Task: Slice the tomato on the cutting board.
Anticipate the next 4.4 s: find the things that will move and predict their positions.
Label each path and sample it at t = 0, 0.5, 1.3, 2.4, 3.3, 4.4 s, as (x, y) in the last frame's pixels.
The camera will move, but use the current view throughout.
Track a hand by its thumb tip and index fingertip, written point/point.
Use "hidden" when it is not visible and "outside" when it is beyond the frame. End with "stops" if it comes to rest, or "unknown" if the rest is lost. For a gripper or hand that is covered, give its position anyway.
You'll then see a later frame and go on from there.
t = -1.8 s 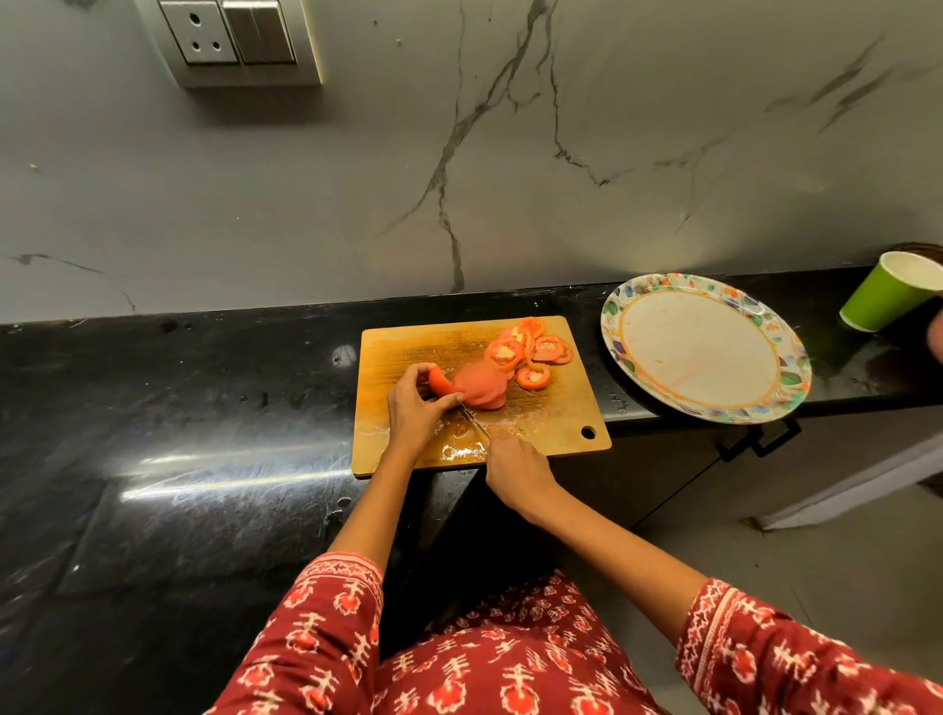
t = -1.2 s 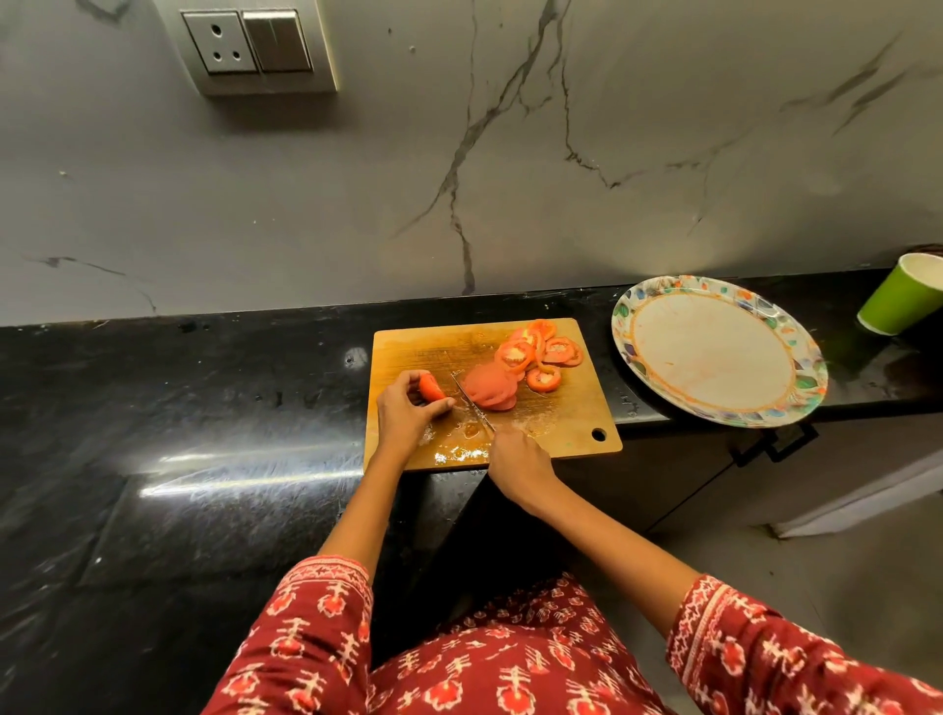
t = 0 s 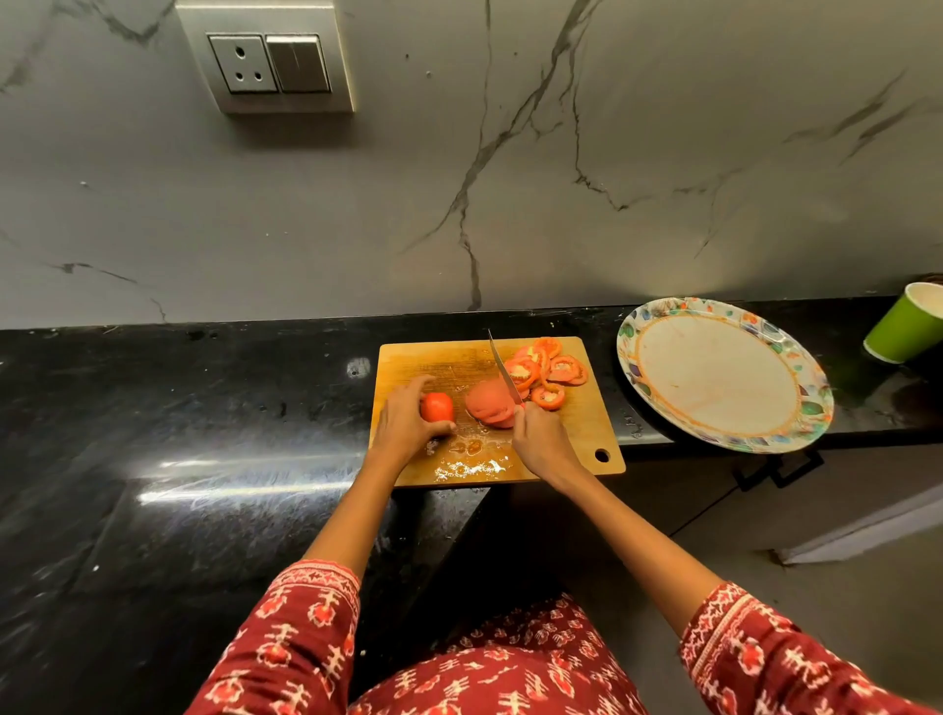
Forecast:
red-handled knife: (514, 394) (495, 404) (480, 405) (475, 420) (477, 427) (471, 431)
tomato end piece: (436, 408) (437, 420) (451, 424) (452, 399) stops
left hand: (458, 428)/(434, 380) (447, 438)/(428, 399) (454, 445)/(448, 400) (461, 417)/(446, 388) (459, 419)/(446, 392) (457, 420)/(444, 396)
right hand: (519, 406)/(517, 424) (499, 414)/(498, 435) (469, 419)/(471, 428) (481, 431)/(483, 439) (484, 442)/(485, 446) (482, 456)/(480, 460)

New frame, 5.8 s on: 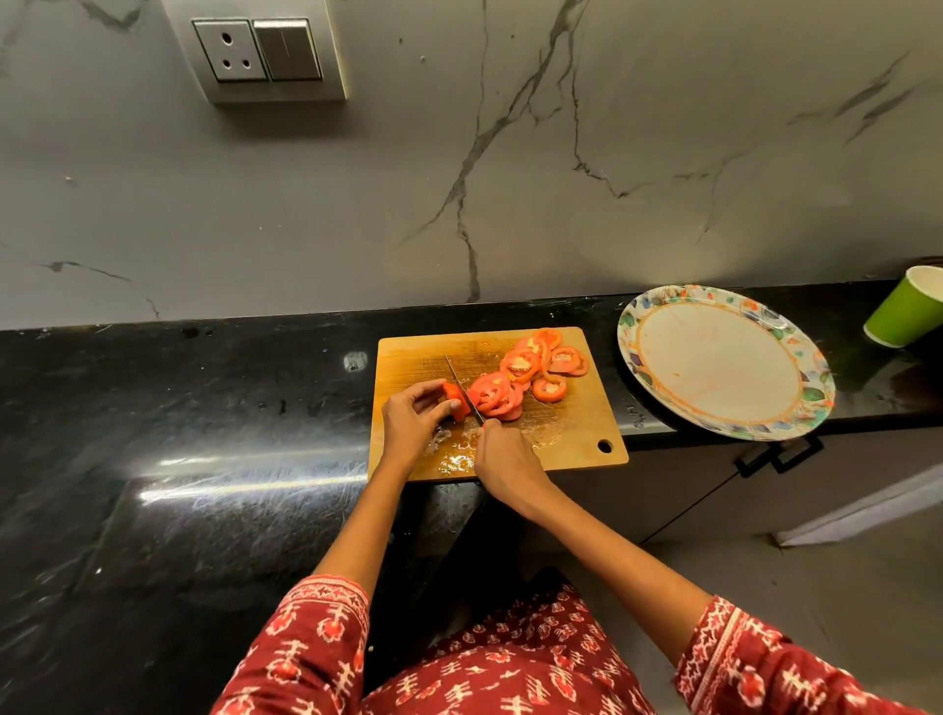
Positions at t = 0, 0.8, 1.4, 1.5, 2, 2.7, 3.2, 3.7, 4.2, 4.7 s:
right hand: (485, 427)/(486, 433) (483, 429)/(487, 436) (480, 428)/(482, 433) (477, 424)/(477, 428) (480, 432)/(479, 432) (484, 451)/(483, 447) (491, 442)/(492, 454) (480, 430)/(482, 441) (481, 431)/(483, 440) (472, 420)/(475, 421)

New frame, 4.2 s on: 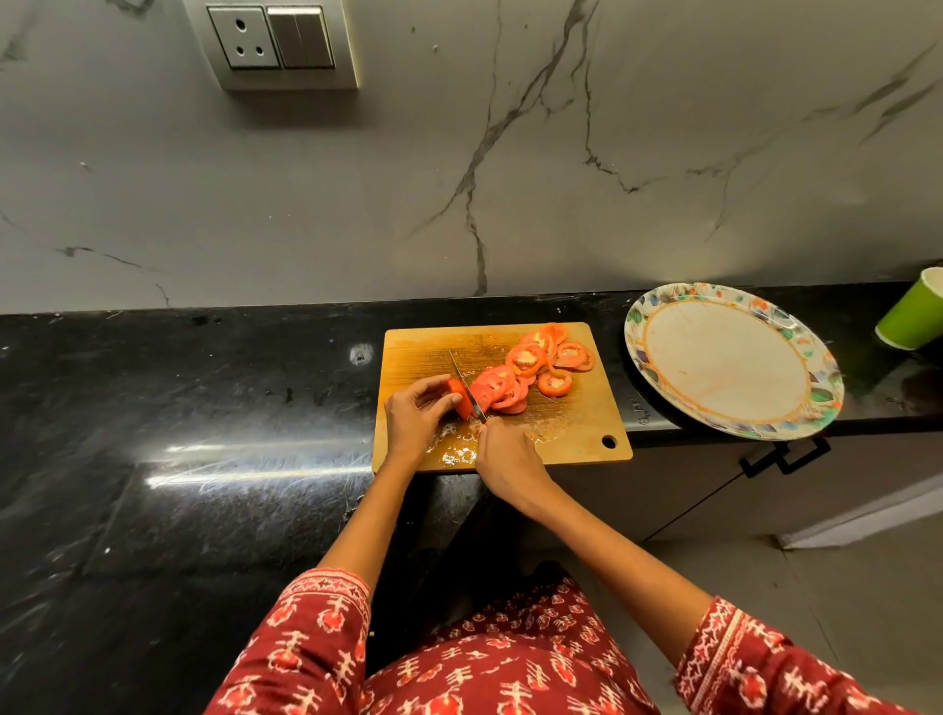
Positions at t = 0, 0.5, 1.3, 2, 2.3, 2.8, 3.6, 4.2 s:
right hand: (486, 423)/(487, 432) (476, 412)/(480, 413) (486, 431)/(487, 437) (481, 425)/(483, 425) (489, 442)/(490, 445) (494, 449)/(494, 445) (494, 448)/(492, 451) (492, 429)/(489, 455)

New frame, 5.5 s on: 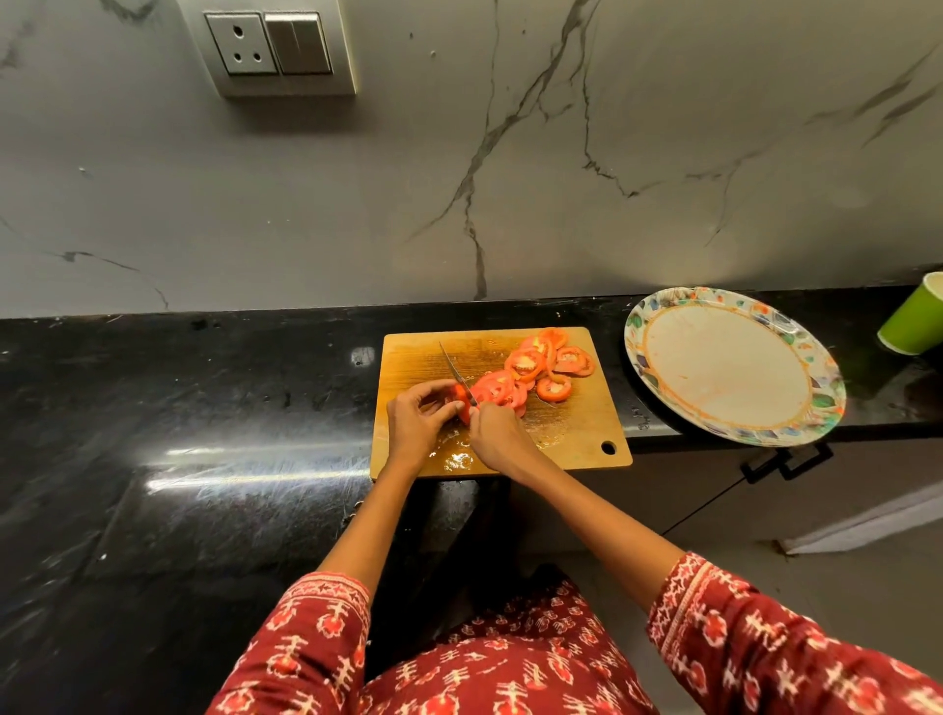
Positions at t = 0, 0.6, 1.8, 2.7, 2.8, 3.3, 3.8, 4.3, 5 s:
red-handled knife: (469, 395) (469, 404) (469, 411) (483, 437) (480, 432) (478, 428) (487, 430) stops
left hand: (461, 404)/(455, 383) (454, 400)/(447, 381) (456, 403)/(448, 383) (445, 415)/(442, 394) (460, 421)/(448, 389) (472, 423)/(457, 380) (468, 418)/(460, 391) (468, 427)/(468, 390) (452, 405)/(463, 405)
right hand: (472, 405)/(473, 428) (474, 415)/(479, 428) (476, 424)/(479, 436) (498, 458)/(497, 457) (494, 453)/(493, 459) (486, 442)/(488, 455) (493, 444)/(499, 469) (493, 445)/(495, 462) (494, 441)/(501, 461)

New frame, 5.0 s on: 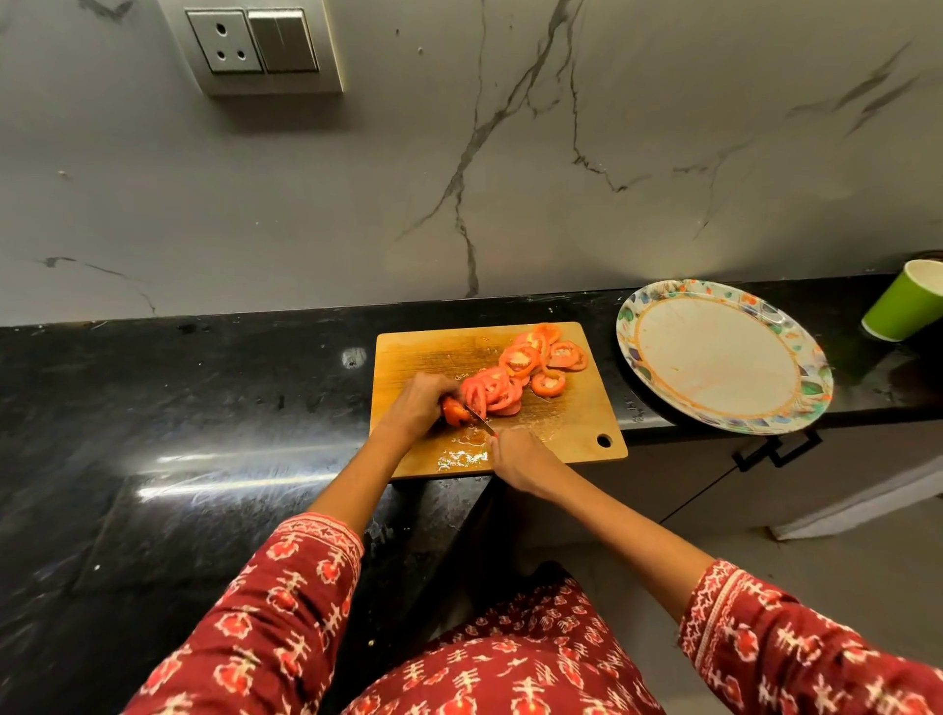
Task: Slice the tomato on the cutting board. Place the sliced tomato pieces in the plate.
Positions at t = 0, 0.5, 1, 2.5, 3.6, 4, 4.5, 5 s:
red-handled knife: (485, 425) (510, 445) (502, 402) (487, 435) (591, 371) (602, 376) (616, 360) (594, 343)
tomato end piece: (454, 410) (442, 409) (445, 415) (443, 413) (472, 395) (469, 380) (467, 377) (449, 395)
left hand: (448, 403)/(459, 403) (432, 401)/(438, 405) (425, 430)/(434, 395) (452, 439)/(450, 390) (490, 423)/(463, 375) (479, 403)/(459, 356) (476, 391)/(454, 361) (452, 387)/(436, 363)
right hand: (491, 438)/(498, 457) (529, 461)/(532, 466) (509, 414)/(515, 435) (492, 445)/(493, 468) (598, 379)/(600, 385) (617, 390)/(616, 384) (628, 382)/(629, 375) (613, 351)/(610, 351)

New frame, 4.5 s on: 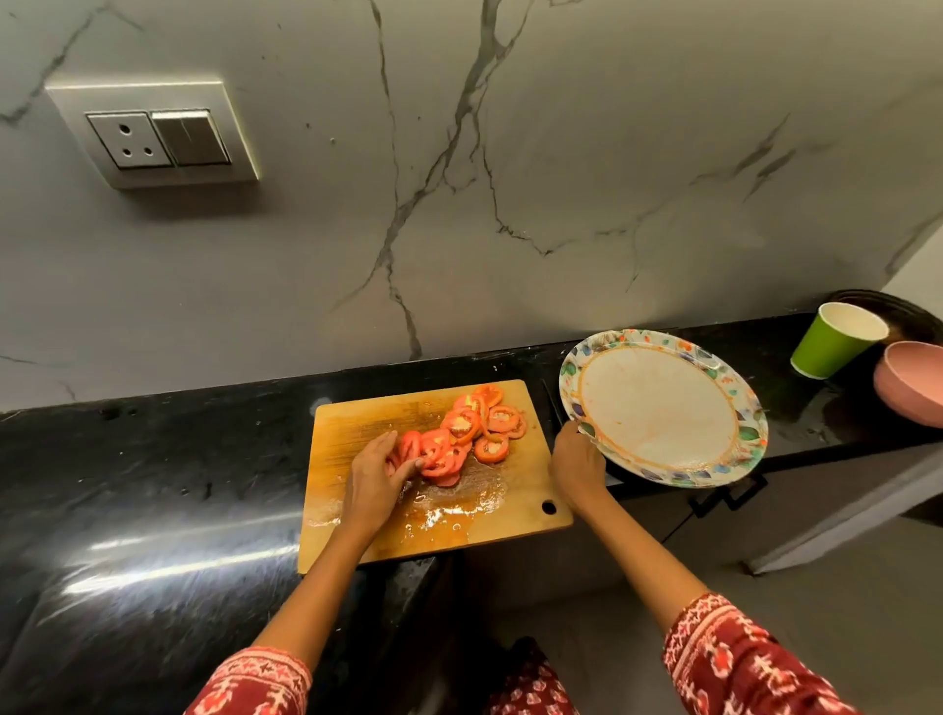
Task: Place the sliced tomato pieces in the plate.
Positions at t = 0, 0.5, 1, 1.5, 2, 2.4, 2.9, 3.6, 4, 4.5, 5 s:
red-handled knife: (560, 417) (537, 401) (542, 407) stops
tomato end piece: (407, 448) (388, 470) (386, 467) (387, 466) (394, 450) (532, 412) (728, 385) (738, 380) stops
left hand: (416, 463)/(393, 432) (391, 461)/(374, 435) (397, 483)/(380, 446) (403, 482)/(368, 436) (407, 467)/(377, 417) (492, 445)/(476, 408) (638, 411)/(629, 391) (736, 386)/(721, 373) (716, 393)/(702, 367) (570, 397)/(566, 378) (378, 457)/(373, 435)
right hand: (571, 441)/(572, 433) (554, 410)/(552, 409) (437, 422)/(430, 411) (424, 432)/(417, 417) (403, 440)/(403, 450) (520, 423)/(521, 412) (719, 390)/(729, 388) (747, 393)/(733, 374) (740, 388)/(734, 360) (605, 395)/(602, 381) (474, 423)/(469, 412)

